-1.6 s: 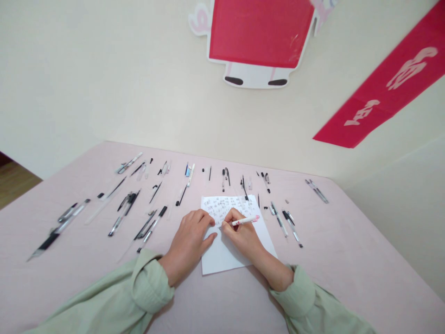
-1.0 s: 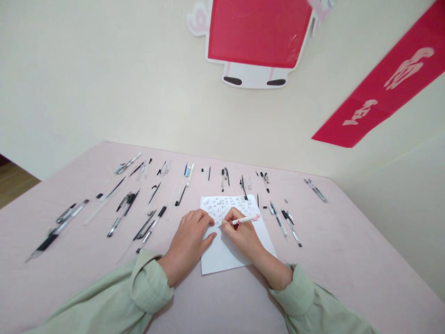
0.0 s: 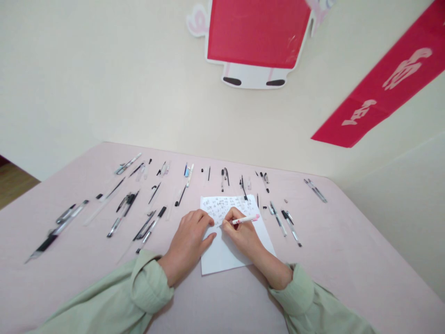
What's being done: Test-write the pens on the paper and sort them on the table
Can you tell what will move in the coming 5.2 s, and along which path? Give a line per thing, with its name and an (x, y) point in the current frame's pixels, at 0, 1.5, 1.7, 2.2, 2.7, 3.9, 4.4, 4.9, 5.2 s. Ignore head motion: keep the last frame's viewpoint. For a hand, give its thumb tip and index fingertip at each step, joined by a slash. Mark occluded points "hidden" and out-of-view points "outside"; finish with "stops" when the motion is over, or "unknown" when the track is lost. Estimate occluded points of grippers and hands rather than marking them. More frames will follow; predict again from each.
white pen with pink print: (243, 220) (243, 220) (243, 220) (243, 219) (245, 217) (245, 218) (244, 216) (253, 211) (240, 219)
right hand: (225, 223)/(229, 227) (226, 222)/(230, 226) (226, 222)/(229, 226) (226, 223)/(229, 226) (227, 220)/(231, 224) (227, 221)/(230, 225) (229, 221)/(232, 225) (234, 210)/(236, 215) (222, 223)/(223, 223)

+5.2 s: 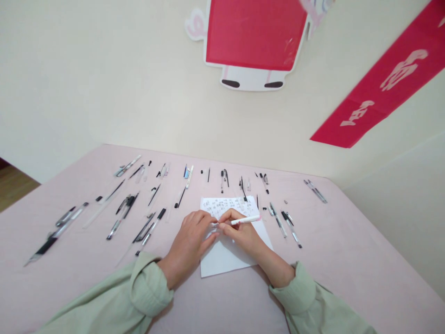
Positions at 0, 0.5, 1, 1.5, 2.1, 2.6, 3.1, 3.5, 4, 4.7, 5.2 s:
white pen with pink print: (240, 221) (234, 211) (234, 212) (232, 209) (275, 179) (313, 199) (314, 192) stops
clear pen barrel with black grip: (266, 184) (266, 184) (266, 184) (266, 184) (266, 184) (266, 184) (266, 184) (266, 184) (266, 184) (266, 181) (217, 221)
right hand: (221, 225)/(223, 225) (248, 198)/(233, 207) (244, 199)/(234, 208) (235, 206)/(224, 207) (271, 193)/(269, 192) (318, 208)/(319, 204) (319, 198)/(319, 197) (321, 197)/(323, 196) (304, 191)/(301, 193) (269, 187)/(268, 188) (222, 231)/(225, 229)

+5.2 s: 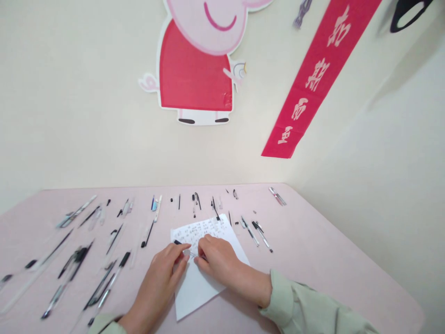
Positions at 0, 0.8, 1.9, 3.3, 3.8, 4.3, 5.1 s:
clear pen barrel with black grip: (191, 250) (185, 263) stops
clear pen cap with black clip: (235, 194) (235, 194) (235, 191) (203, 236) stops
thin pen refill: (230, 197) (230, 197) (230, 197) (233, 198) (230, 194) (202, 227) (190, 222)
left hand: (189, 255)/(192, 252) (187, 256)/(192, 255) (187, 256)/(193, 254) (185, 257)/(192, 251) (189, 254)/(193, 249) (197, 241)/(198, 243) (188, 241)/(190, 241)
right hand: (198, 259)/(201, 256) (236, 200)/(237, 197) (237, 195)/(235, 193) (239, 206)/(238, 206) (234, 201)/(235, 200) (210, 228)/(208, 224) (203, 235)/(202, 237)

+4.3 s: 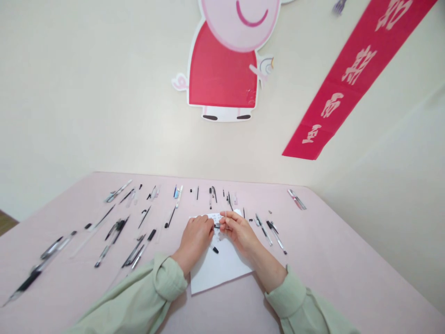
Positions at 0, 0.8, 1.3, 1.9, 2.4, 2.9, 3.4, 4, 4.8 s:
clear pen barrel with black grip: (211, 243) (211, 243) (211, 243) (211, 243) (211, 243) (211, 243) (197, 243) (219, 223) (220, 223)
thin pen refill: (217, 217) (207, 212) (200, 208) (196, 207) (197, 208) (200, 209) (187, 203) (193, 208) (196, 208)
left hand: (212, 230)/(212, 232) (204, 228)/(206, 228) (204, 212)/(204, 212) (197, 205)/(196, 207) (202, 209)/(200, 210) (201, 206)/(203, 208) (191, 202)/(193, 206) (185, 202)/(188, 204) (184, 201)/(187, 204)
right hand: (224, 219)/(223, 216) (218, 224)/(217, 226) (219, 225)/(217, 227) (219, 226)/(217, 230) (219, 225)/(215, 230) (221, 223)/(217, 231) (210, 254)/(208, 252) (233, 232)/(233, 233) (233, 229)/(234, 232)

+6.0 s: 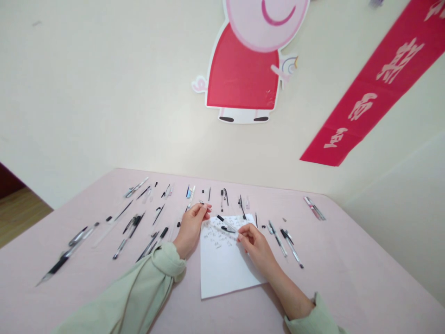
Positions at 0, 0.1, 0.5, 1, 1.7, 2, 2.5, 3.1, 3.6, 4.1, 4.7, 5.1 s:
clear pen barrel with black grip: (231, 226) (231, 225) (234, 224) (232, 226) (232, 226) (232, 226) (232, 226) (232, 227) (232, 227) (231, 227) (232, 230) (248, 229)
left hand: (209, 206)/(211, 209) (214, 209)/(217, 213) (221, 215)/(224, 212) (217, 212)/(220, 211) (218, 213)/(221, 212) (217, 211)/(221, 211) (217, 211)/(220, 212) (217, 211)/(221, 212) (217, 212)/(222, 214) (217, 213)/(222, 214) (225, 219)/(229, 221) (229, 235)/(235, 228)
right hand: (239, 235)/(241, 236) (238, 237)/(239, 236) (240, 233)/(241, 233) (239, 233)/(240, 234) (240, 230)/(238, 233) (243, 228)/(239, 238) (239, 231)/(240, 234) (241, 230)/(238, 236) (237, 235)/(239, 238) (237, 236)/(239, 242) (235, 237)/(235, 241) (247, 225)/(245, 230)

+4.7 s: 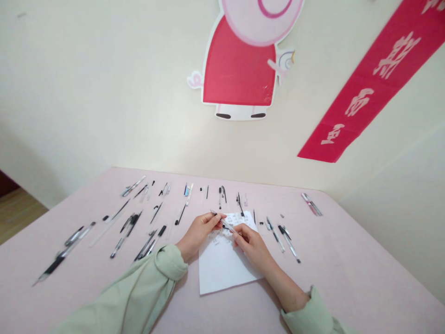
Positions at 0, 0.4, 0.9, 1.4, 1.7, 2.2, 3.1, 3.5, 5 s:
clear pen barrel with black grip: (229, 227) (245, 226) (253, 222) (253, 225) (252, 224) (245, 226) (242, 229) (245, 229) (243, 240)
clear pen cap with black clip: (227, 226) (227, 226) (225, 229) (229, 228) (231, 229) (224, 234) (218, 229) stops
left hand: (223, 216)/(226, 219) (227, 232)/(233, 225) (220, 231)/(225, 230) (224, 232)/(228, 229) (226, 234)/(232, 231) (231, 236)/(233, 241) (222, 228)/(224, 231) (219, 227)/(221, 229) (219, 228)/(219, 232)
right hand: (233, 234)/(232, 238) (245, 222)/(242, 227) (245, 222)/(247, 224) (245, 221)/(243, 225) (246, 220)/(243, 226) (241, 224)/(237, 227) (244, 225)/(237, 223) (241, 225)/(234, 228) (230, 244)/(230, 246)

